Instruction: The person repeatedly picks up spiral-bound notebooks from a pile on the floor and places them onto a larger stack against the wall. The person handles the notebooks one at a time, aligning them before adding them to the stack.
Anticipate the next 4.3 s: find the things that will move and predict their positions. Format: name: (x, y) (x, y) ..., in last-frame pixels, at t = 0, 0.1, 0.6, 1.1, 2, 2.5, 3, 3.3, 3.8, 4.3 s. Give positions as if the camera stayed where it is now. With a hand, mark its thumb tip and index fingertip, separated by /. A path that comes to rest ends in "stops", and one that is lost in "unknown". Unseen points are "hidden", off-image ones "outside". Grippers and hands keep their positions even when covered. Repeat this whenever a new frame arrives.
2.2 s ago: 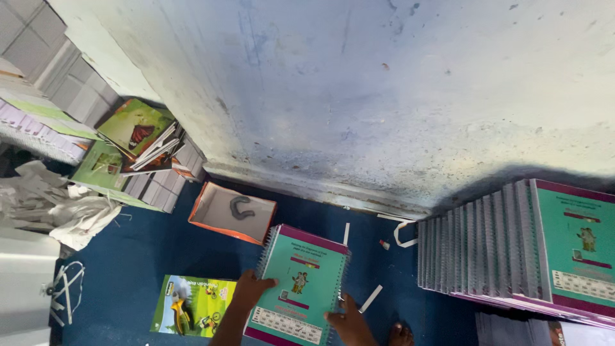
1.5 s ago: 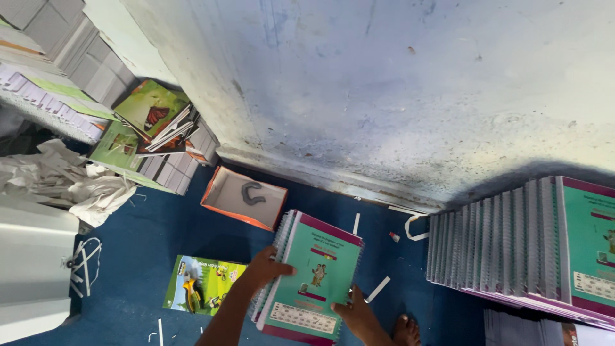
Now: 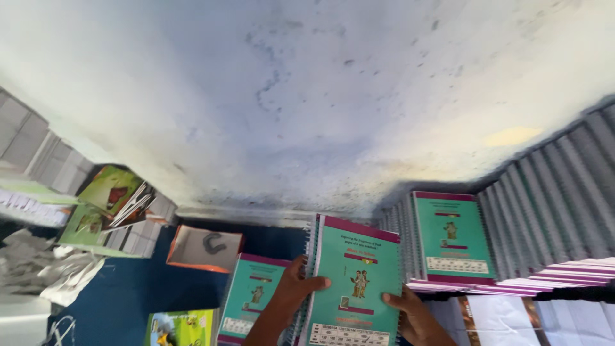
bundle of teal spiral notebooks: (354, 286) (370, 282) (444, 256) (461, 239) (459, 238) (456, 239) stops
left hand: (328, 280)/(322, 262) (343, 276)/(338, 261) (418, 247)/(407, 236) (439, 232)/(419, 222) (436, 232)/(416, 225) (433, 233)/(410, 226) (426, 241)/(398, 231) (427, 265)/(408, 245) (441, 276)/(417, 257) (420, 258)/(409, 258)
right hand: (384, 292)/(383, 282) (401, 288)/(401, 279) (474, 262)/(467, 259) (485, 248)/(491, 245) (482, 242)/(500, 236) (477, 253)/(489, 240) (480, 262)/(492, 259) (479, 262)/(489, 260) (476, 266)/(484, 265) (473, 271)/(480, 270)

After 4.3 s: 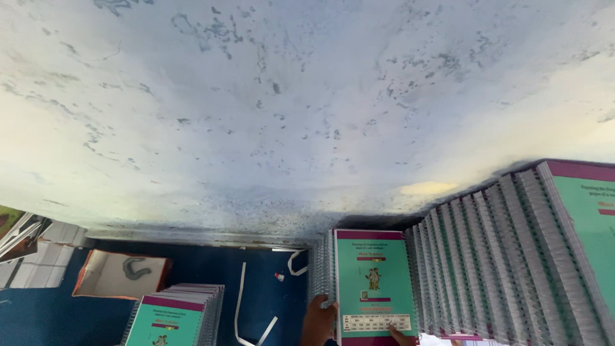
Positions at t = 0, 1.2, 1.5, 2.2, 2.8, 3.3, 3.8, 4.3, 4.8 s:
bundle of teal spiral notebooks: (374, 284) (371, 281) (372, 277) (366, 283) (361, 287) (360, 291) (363, 299) (362, 294) (362, 292)
left hand: (334, 305)/(327, 302) (339, 312)/(330, 289) (339, 311)/(336, 288) (328, 315)/(327, 298) (325, 314)/(322, 302) (325, 316)/(321, 300) (344, 317)/(362, 292) (338, 318)/(354, 298) (342, 312)/(349, 289)
right hand: (392, 314)/(400, 310) (395, 317)/(396, 315) (392, 314)/(404, 315) (385, 323)/(388, 327) (382, 329)/(384, 333) (383, 331)/(384, 333) (381, 337)/(389, 307) (377, 336)/(375, 308) (377, 329)/(397, 312)

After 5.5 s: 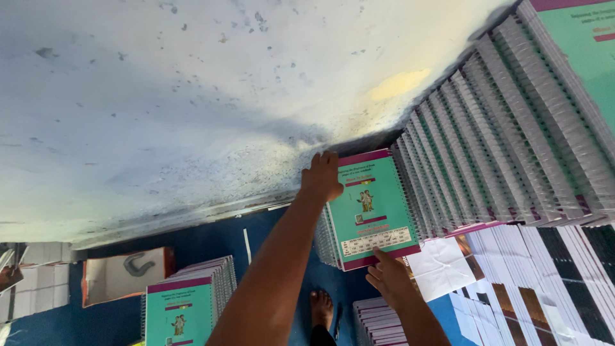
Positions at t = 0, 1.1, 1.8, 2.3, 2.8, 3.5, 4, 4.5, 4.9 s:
bundle of teal spiral notebooks: (367, 206) (367, 205) (378, 195) stops
bundle of teal spiral notebooks: (179, 325) (179, 325) (179, 325) (179, 325) (179, 325) (179, 325) (179, 325) (167, 342) (168, 345)
left hand: (335, 188)/(333, 154) (331, 197)/(322, 163) (324, 207)/(315, 189) (275, 230)/(264, 217) (205, 269)/(198, 262) (146, 331)/(142, 334) (161, 334)/(146, 333) (159, 343)/(153, 340) outside/(156, 338)
right hand: (377, 249)/(380, 257) (372, 250)/(369, 254) (369, 252)/(369, 256) (337, 265)/(343, 274) (275, 284)/(290, 286) (210, 313)/(229, 309) (208, 324)/(234, 311) (206, 331)/(225, 316) (208, 333)/(228, 320)

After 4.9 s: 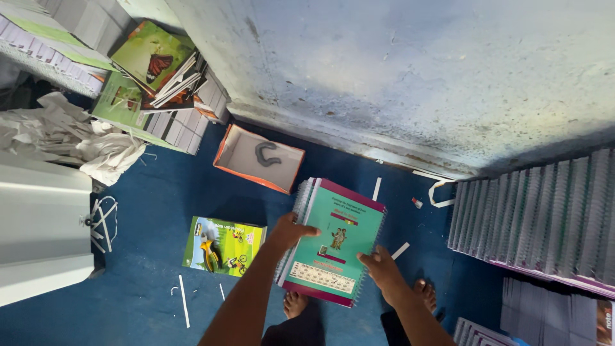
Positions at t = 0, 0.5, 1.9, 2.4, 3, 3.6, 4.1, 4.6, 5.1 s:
bundle of teal spiral notebooks: (334, 241) (346, 248) outside outside outside outside outside outside outside
left hand: (317, 234)/(304, 221) (339, 245)/(329, 225) outside outside outside outside outside outside outside
right hand: (358, 253)/(369, 250) (373, 252)/(374, 253) outside outside outside outside outside outside outside

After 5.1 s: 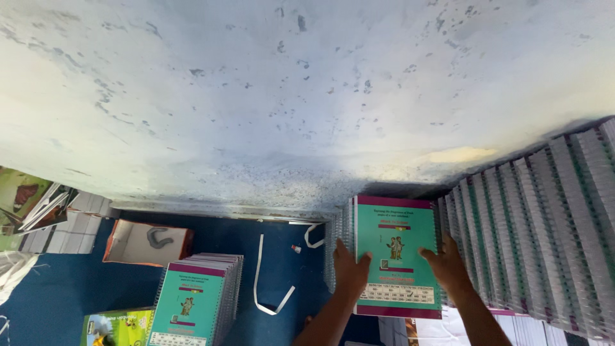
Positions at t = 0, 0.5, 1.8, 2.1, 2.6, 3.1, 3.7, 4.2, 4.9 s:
bundle of teal spiral notebooks: (396, 254) (395, 255) (391, 242) stops
bundle of teal spiral notebooks: (187, 308) (187, 308) (187, 308) (187, 308) (187, 308) (187, 308) (187, 308) (187, 308) (179, 323)
left hand: (368, 255)/(336, 241) (368, 257)/(339, 244) (360, 257)/(337, 246) (306, 246)/(301, 238) (213, 256)/(205, 249) (160, 288)/(153, 281) (152, 321)/(144, 316) (157, 325)/(146, 322) (153, 324)/(147, 324)
right hand: (420, 249)/(443, 235) (413, 254)/(439, 230) (389, 267)/(394, 245) (362, 263)/(370, 240) (266, 269)/(269, 245) (208, 300)/(211, 277) (198, 323)/(205, 301) (191, 338)/(196, 315) outside/(203, 325)

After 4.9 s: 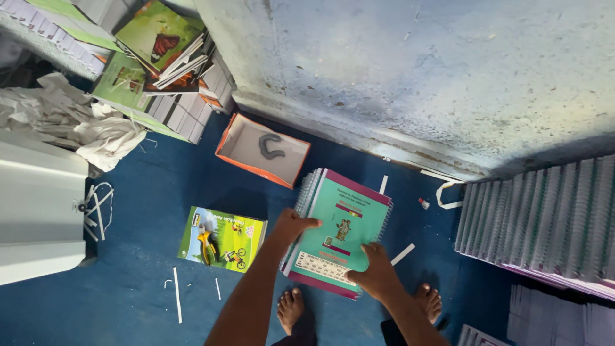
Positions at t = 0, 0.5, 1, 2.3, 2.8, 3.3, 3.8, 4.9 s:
bundle of teal spiral notebooks: (338, 233) (346, 234) (375, 246) outside outside outside outside outside
left hand: (320, 224)/(301, 218) (332, 235)/(317, 208) (366, 252)/(355, 222) outside outside outside outside outside
right hand: (347, 276)/(364, 245) (350, 280)/(369, 246) (398, 282)/(421, 257) outside outside outside outside outside

